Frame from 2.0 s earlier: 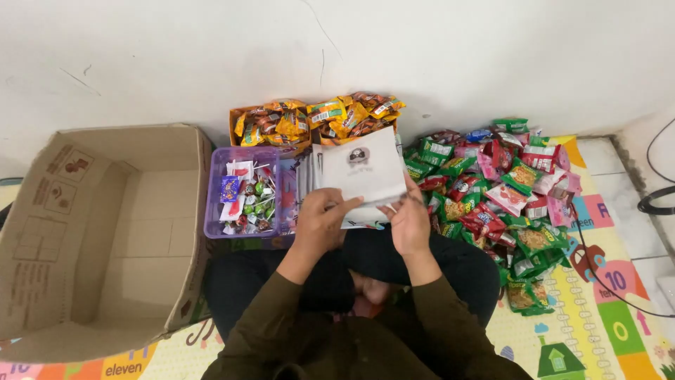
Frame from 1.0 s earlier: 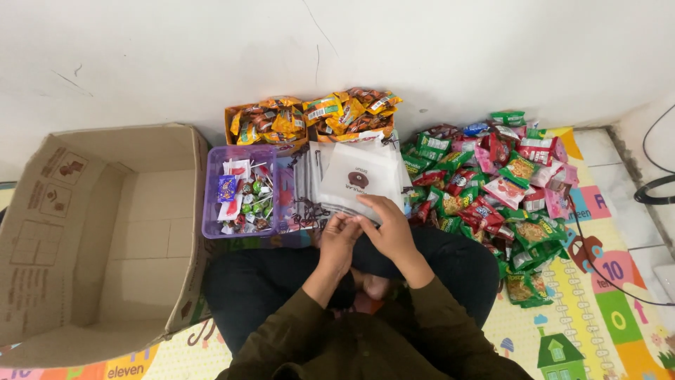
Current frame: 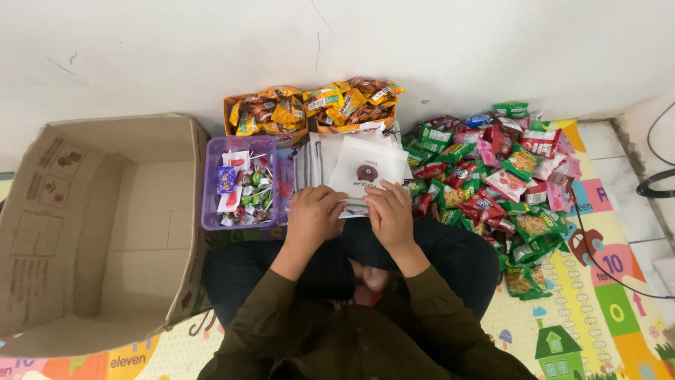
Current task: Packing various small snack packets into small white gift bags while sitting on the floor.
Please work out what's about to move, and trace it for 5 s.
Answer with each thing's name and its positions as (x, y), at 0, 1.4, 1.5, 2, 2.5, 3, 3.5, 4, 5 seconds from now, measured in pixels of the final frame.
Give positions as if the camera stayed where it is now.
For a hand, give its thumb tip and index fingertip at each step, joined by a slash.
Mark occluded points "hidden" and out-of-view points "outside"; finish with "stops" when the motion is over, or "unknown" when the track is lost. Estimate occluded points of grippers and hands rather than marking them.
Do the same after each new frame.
translucent white gift bag with bear print: (365, 175) (353, 163) (352, 165) (354, 161) (354, 161) (354, 161) (354, 161) (354, 161) (351, 168)
green Garuda Rosta snack packet: (522, 161) (522, 161) (522, 161) (522, 161) (520, 156) (483, 122) (371, 164) (357, 178) (395, 199)
left hand: (344, 205)/(345, 200) (347, 199)/(347, 200) (345, 208)/(346, 197) (356, 208)/(349, 188) (351, 183)/(353, 168) (347, 160)/(351, 152) (347, 154)/(344, 147) (326, 163)/(328, 166) (350, 205)/(351, 196)
right hand: (368, 201)/(365, 198) (343, 212)/(349, 218) (341, 212)/(343, 211) (450, 151)/(450, 143) (498, 168)/(518, 153) (472, 149)/(477, 124) (385, 188)/(375, 167) (385, 177)/(386, 174) (423, 211)/(428, 213)

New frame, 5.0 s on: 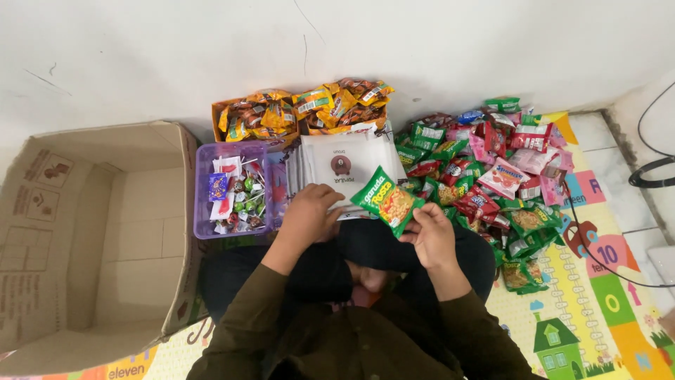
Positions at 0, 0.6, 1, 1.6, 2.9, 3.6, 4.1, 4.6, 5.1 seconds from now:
green Garuda Rosta snack packet: (387, 201) (373, 219) (354, 193) (352, 170) (351, 158) stops
pink Hello Panda snack packet: (478, 147) (478, 147) (478, 147) (478, 147) (478, 147) (478, 147) (488, 138) (392, 195) (359, 210)
left hand: (342, 209)/(342, 199) (346, 205)/(345, 204) (349, 210)/(350, 209) (348, 218)/(350, 215) (330, 207)/(341, 198) (342, 194)/(342, 186) (337, 194)/(342, 187) (347, 193)/(351, 182) (340, 196)/(336, 192)
right hand: (416, 212)/(420, 213) (392, 228)/(396, 233) (367, 217)/(375, 214) (353, 212)/(352, 199) (357, 198)/(356, 188) (481, 167)/(484, 157) (477, 160)/(484, 147) (404, 189)/(421, 180) (373, 189)/(372, 191)

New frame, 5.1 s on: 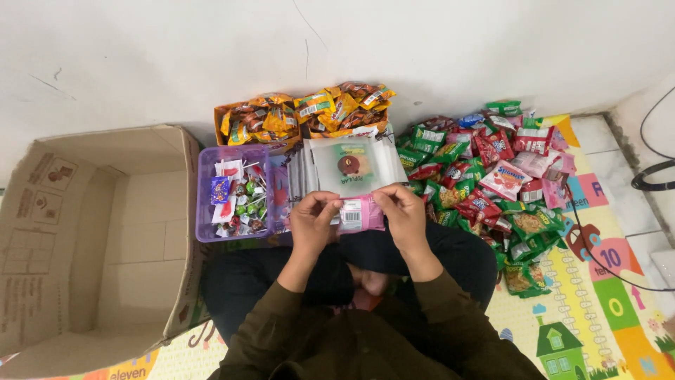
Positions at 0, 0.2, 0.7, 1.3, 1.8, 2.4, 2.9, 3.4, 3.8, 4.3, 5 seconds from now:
translucent white gift bag with bear print: (348, 170) (348, 170) (348, 170) (348, 170) (348, 170) (349, 174) (353, 171) (351, 173) (351, 176) (342, 185) (345, 189)
pink Hello Panda snack packet: (361, 213) (358, 217) (355, 193) (342, 193) (348, 215) (372, 240) (373, 207) (343, 181) (336, 177) (320, 176) (321, 174)
left hand: (341, 200)/(337, 196) (344, 202)/(342, 198) (320, 189)/(323, 189) (319, 197)/(315, 182) (327, 202)/(327, 201) (340, 222)/(340, 213) (355, 214)/(356, 210) (361, 213)/(362, 209) (318, 180)/(305, 171) (326, 171)/(332, 170) (334, 182)/(336, 177)
right hand: (374, 193)/(373, 195) (369, 196)/(369, 198) (370, 200)/(376, 201) (372, 211)/(382, 189) (361, 221)/(366, 222) (386, 245)/(389, 246) (380, 215)/(387, 217) (357, 196)/(357, 193) (361, 203)/(362, 180) (352, 216)/(345, 197) (355, 219)/(353, 201)

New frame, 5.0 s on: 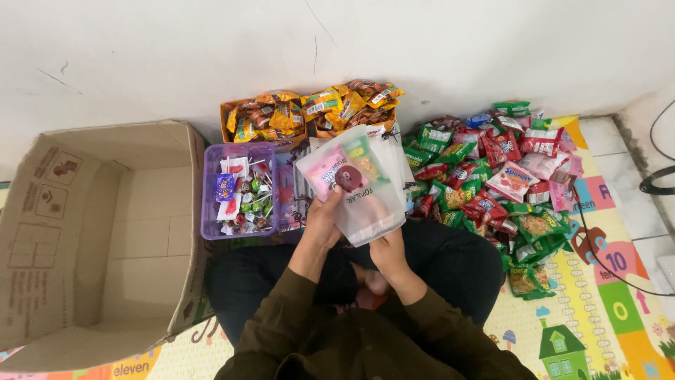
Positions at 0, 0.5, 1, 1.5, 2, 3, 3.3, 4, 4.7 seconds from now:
translucent white gift bag with bear print: (352, 186) (343, 182) (361, 192) (364, 178) (358, 177) stops
green Garuda Rosta snack packet: (365, 163) (354, 157) (348, 160) (342, 162) (339, 164) (344, 166) stops
pink Hello Panda snack packet: (329, 171) (319, 169) (362, 169) (379, 162) (371, 163) (379, 164) stops
small orange snack packet: (385, 95) (385, 95) (385, 95) (385, 95) (385, 95) (392, 93) (377, 157) (355, 208) (367, 211)
left hand: (341, 179)/(344, 174) (332, 176)/(333, 172) (345, 204)/(348, 172) (388, 207)/(369, 169) (377, 209)/(365, 173) (360, 187)/(354, 162) (342, 172)/(349, 161) (337, 195)/(337, 196) (344, 196)/(341, 182)
right hand: (362, 216)/(360, 199) (388, 234)/(383, 225) (374, 218)/(377, 179) (404, 181)/(370, 168) (400, 171)/(402, 149) (410, 96)/(414, 89) (398, 163)/(406, 154) (369, 210)/(373, 205) (386, 227)/(382, 223)

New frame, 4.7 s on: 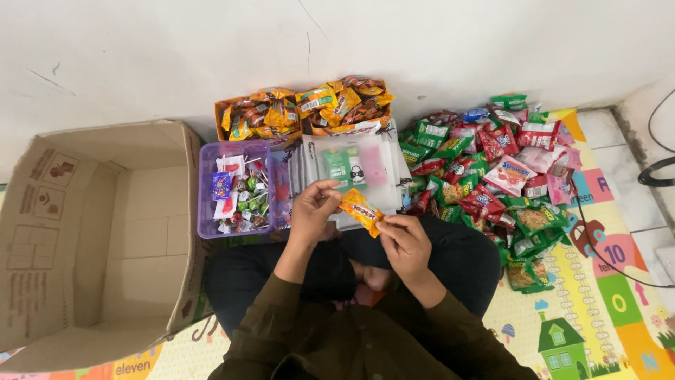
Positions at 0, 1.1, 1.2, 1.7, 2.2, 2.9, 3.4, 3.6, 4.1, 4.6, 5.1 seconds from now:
small orange snack packet: (362, 211) (376, 252) (371, 248) (375, 205) (375, 178) (368, 161) (366, 159) (366, 159) (372, 152) stops
left hand: (340, 195)/(336, 182) (351, 232)/(357, 219) (353, 224)/(359, 218) (358, 219)/(364, 215) (361, 218)/(363, 216) (362, 214)/(367, 210) (358, 208)/(364, 205) (356, 206)/(360, 202) (359, 207)/(361, 206) (357, 207)/(362, 204) (323, 198)/(323, 191)
right hand: (381, 227)/(377, 222) (390, 264)/(394, 255) (385, 260)/(388, 251) (381, 223)/(391, 226) (372, 202)/(379, 197) (364, 210)/(361, 192) (364, 211)/(360, 207) (358, 214)/(353, 204) (358, 215)/(357, 219) (356, 208)/(357, 213) (355, 226)/(346, 219)

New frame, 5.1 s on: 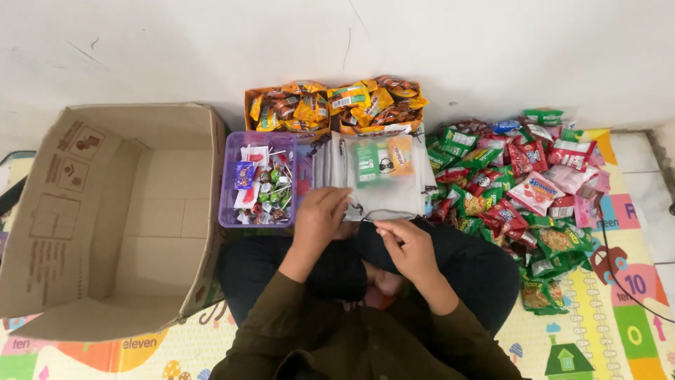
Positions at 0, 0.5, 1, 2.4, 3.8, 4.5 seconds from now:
brown lollipop with white stick: hidden hidden (322, 194) (379, 231) (387, 197) hidden
left hand: (350, 199)/(351, 192) (269, 185)/(264, 175) (317, 205)/(326, 195) (369, 224)/(380, 213) (385, 216)/(389, 213) (386, 215)/(390, 212)
right hand: (381, 231)/(372, 223) (355, 227)/(347, 222) (375, 216)/(378, 190) (391, 249)/(391, 245) (387, 211)/(387, 207) (391, 184)/(390, 182)

